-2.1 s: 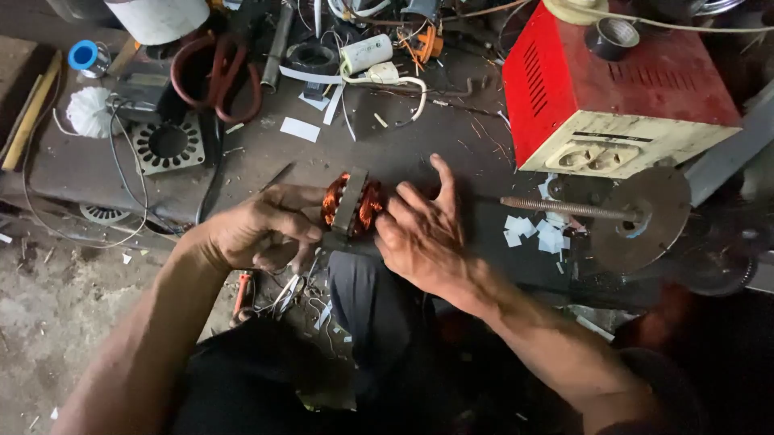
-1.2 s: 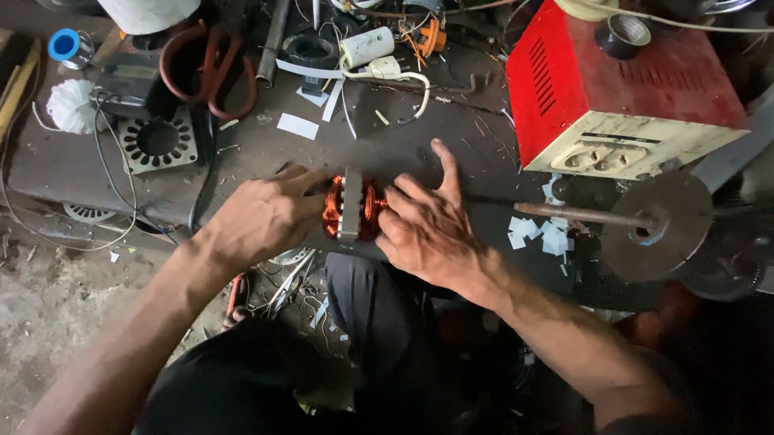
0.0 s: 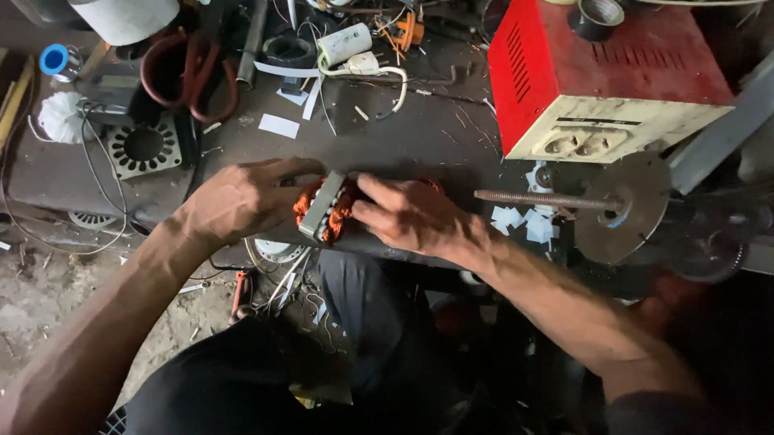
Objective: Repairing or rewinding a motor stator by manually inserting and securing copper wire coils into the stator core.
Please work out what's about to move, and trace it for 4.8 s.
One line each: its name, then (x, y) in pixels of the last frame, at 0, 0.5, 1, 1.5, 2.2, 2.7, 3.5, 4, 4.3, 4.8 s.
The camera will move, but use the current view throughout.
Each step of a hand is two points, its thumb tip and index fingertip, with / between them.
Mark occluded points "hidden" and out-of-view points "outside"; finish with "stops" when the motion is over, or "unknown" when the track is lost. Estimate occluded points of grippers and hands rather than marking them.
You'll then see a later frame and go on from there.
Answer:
left hand: (299, 206)/(296, 209) (309, 207)/(305, 209) (311, 210)/(301, 211) (305, 213)/(293, 212) (306, 211)/(313, 214) (308, 213)/(306, 219) (301, 214)/(312, 209) (304, 205)/(317, 202) (301, 201)/(313, 203) (298, 196)/(327, 195)
right hand: (375, 223)/(366, 213) (352, 234)/(370, 225) (359, 228)/(358, 214) (368, 223)/(348, 205) (368, 229)/(360, 214) (360, 228)/(353, 224) (349, 224)/(348, 212) (356, 221)/(361, 227) (354, 230)/(361, 228) outside

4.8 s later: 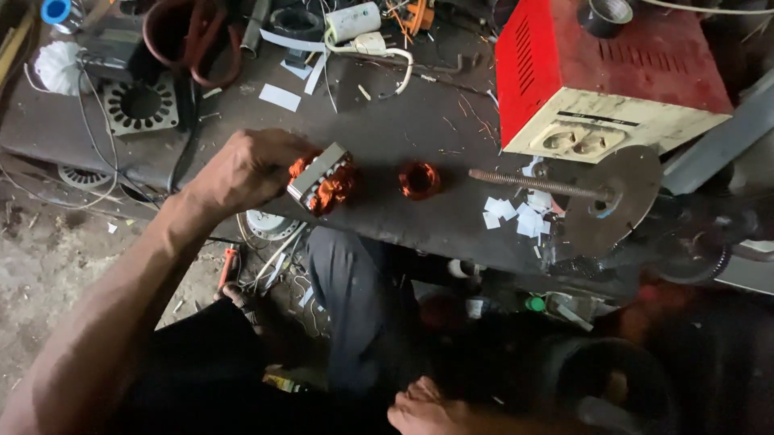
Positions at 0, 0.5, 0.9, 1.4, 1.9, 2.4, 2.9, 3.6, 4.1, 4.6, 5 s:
thin flat wooden stick: hidden (414, 293) (414, 230) (387, 209) (369, 197) (360, 199) (366, 203) (371, 197) (374, 202) (370, 206) (367, 204)
left hand: (290, 166)/(319, 168) (297, 175)/(298, 192) (297, 175)/(292, 191) (299, 177)/(298, 200) (302, 178)/(301, 197) (299, 179)/(306, 189) (304, 179)/(296, 194) (288, 175)/(323, 168) (293, 174)/(322, 173) (295, 175)/(300, 190) (295, 176)/(292, 191)
right hand: (406, 423)/(412, 423) (407, 300)/(397, 291) (391, 232)/(394, 224) (366, 203)/(357, 198) (349, 194)/(343, 190) (349, 195)/(338, 193) (346, 201)/(337, 198) (355, 192)/(346, 193) (356, 194)/(348, 198) (351, 199)/(343, 201) (346, 195)/(340, 197)

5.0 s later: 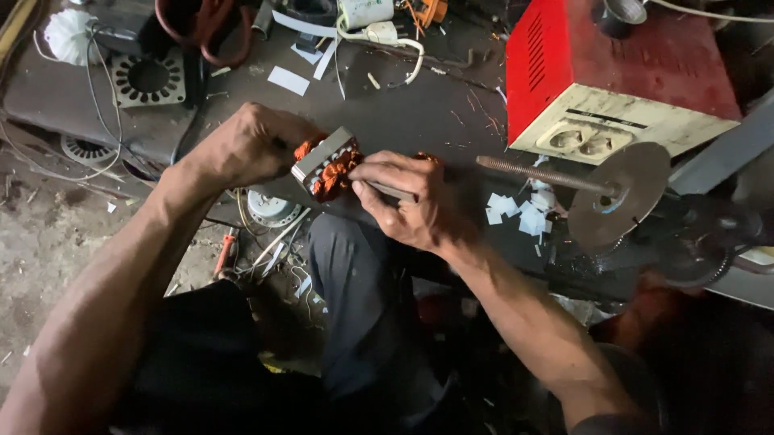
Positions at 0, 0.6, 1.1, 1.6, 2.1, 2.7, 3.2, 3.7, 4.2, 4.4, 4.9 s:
thin flat wooden stick: (377, 186) (386, 186) (388, 192) (388, 198) (386, 189) (392, 197) (381, 190) (382, 192) (382, 206) (384, 194) (388, 199)
left hand: (308, 154)/(304, 169) (306, 152)/(329, 161) (300, 152)/(342, 120) (300, 154)/(344, 128) (298, 151)/(341, 133) (292, 146)/(343, 128) (292, 148)/(343, 129) (293, 149)/(340, 126) (297, 154)/(344, 132) (300, 152)/(346, 133) (282, 153)/(345, 141)
right hand: (357, 176)/(351, 178) (364, 176)/(358, 178) (364, 180)/(358, 179) (368, 187)/(359, 183) (365, 177)/(357, 178) (373, 192)/(364, 192) (357, 182)/(351, 180) (362, 183)/(356, 181) (369, 194)/(361, 194) (360, 187)/(355, 182) (369, 192)/(359, 185)

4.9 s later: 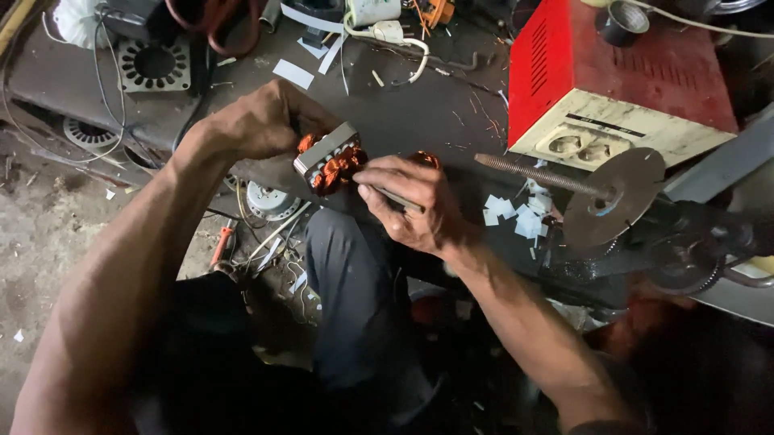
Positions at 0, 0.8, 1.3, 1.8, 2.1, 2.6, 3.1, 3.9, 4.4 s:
thin flat wooden stick: (385, 193) (339, 210) (347, 221) (340, 226) (407, 239) (409, 215) (386, 200) (380, 198) (388, 215)
left hand: (281, 144)/(344, 135) (289, 151)/(342, 131) (292, 154)/(343, 134) (275, 111)/(280, 104) (293, 176)/(296, 169) (296, 179)/(302, 181) (299, 181)/(305, 183) stops
right hand: (366, 185)/(357, 178) (357, 215)/(345, 184) (365, 225)/(349, 180) (351, 215)/(340, 174) (384, 238)/(371, 234) (380, 199)/(377, 194) (356, 189)/(353, 184) (352, 188)/(357, 194) (361, 198)/(353, 201)

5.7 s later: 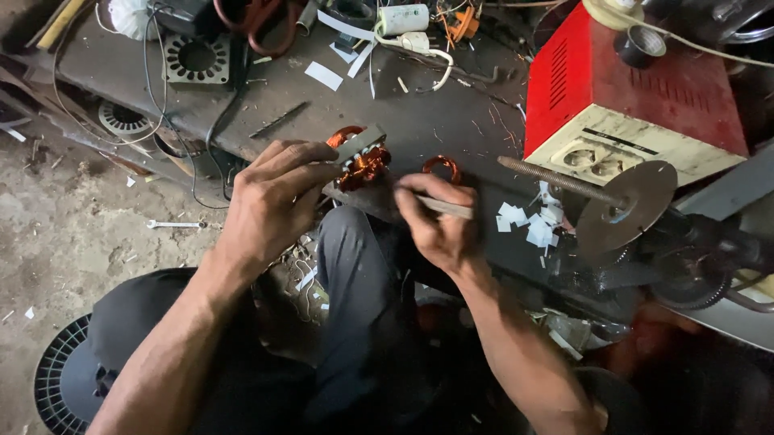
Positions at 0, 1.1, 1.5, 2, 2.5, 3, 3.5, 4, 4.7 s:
thin flat wooden stick: (435, 204) (357, 201) (357, 227) (364, 227) (354, 402) stops
small white insulation paper piece: hidden hidden hidden hidden hidden hidden (485, 249) (403, 281) (399, 280)
left hand: (326, 172)/(340, 180) (331, 170)/(340, 169) (333, 168)/(341, 171) (335, 169)/(344, 171) (317, 175)/(318, 167) (339, 272)/(346, 263) (413, 301)/(416, 294) (399, 288)/(407, 287) (404, 300)/(392, 258)
right hand: (398, 194)/(399, 198) (373, 208)/(377, 187) (382, 214)/(377, 202) (391, 221)/(383, 207) (369, 403)/(366, 405) (503, 254)/(515, 236) (489, 255)/(489, 248) (405, 291)/(406, 278) (414, 291)/(399, 273)

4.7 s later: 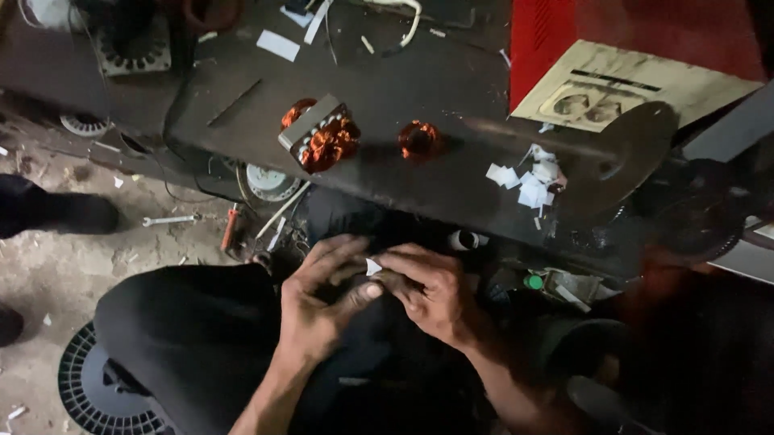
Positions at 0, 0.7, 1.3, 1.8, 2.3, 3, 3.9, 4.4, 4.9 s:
small white insulation paper piece: (373, 267) (327, 294) (334, 298) (324, 257) (318, 153) hidden hidden (326, 155) (322, 154)
left hand: (379, 288)/(365, 244) (345, 302)/(334, 285) (339, 307)/(336, 289) (328, 267)/(325, 259) (255, 161)/(282, 151) (262, 152)/(291, 147) (264, 155)/(280, 165) (262, 162)/(290, 155) (263, 159)/(281, 168)
right hand: (387, 278)/(374, 259) (331, 312)/(321, 287) (343, 301)/(332, 291) (344, 260)/(335, 252) (331, 161)/(347, 187) (340, 158)/(335, 171) (334, 170)/(350, 170) (334, 171)/(348, 169) (320, 164)/(339, 174)

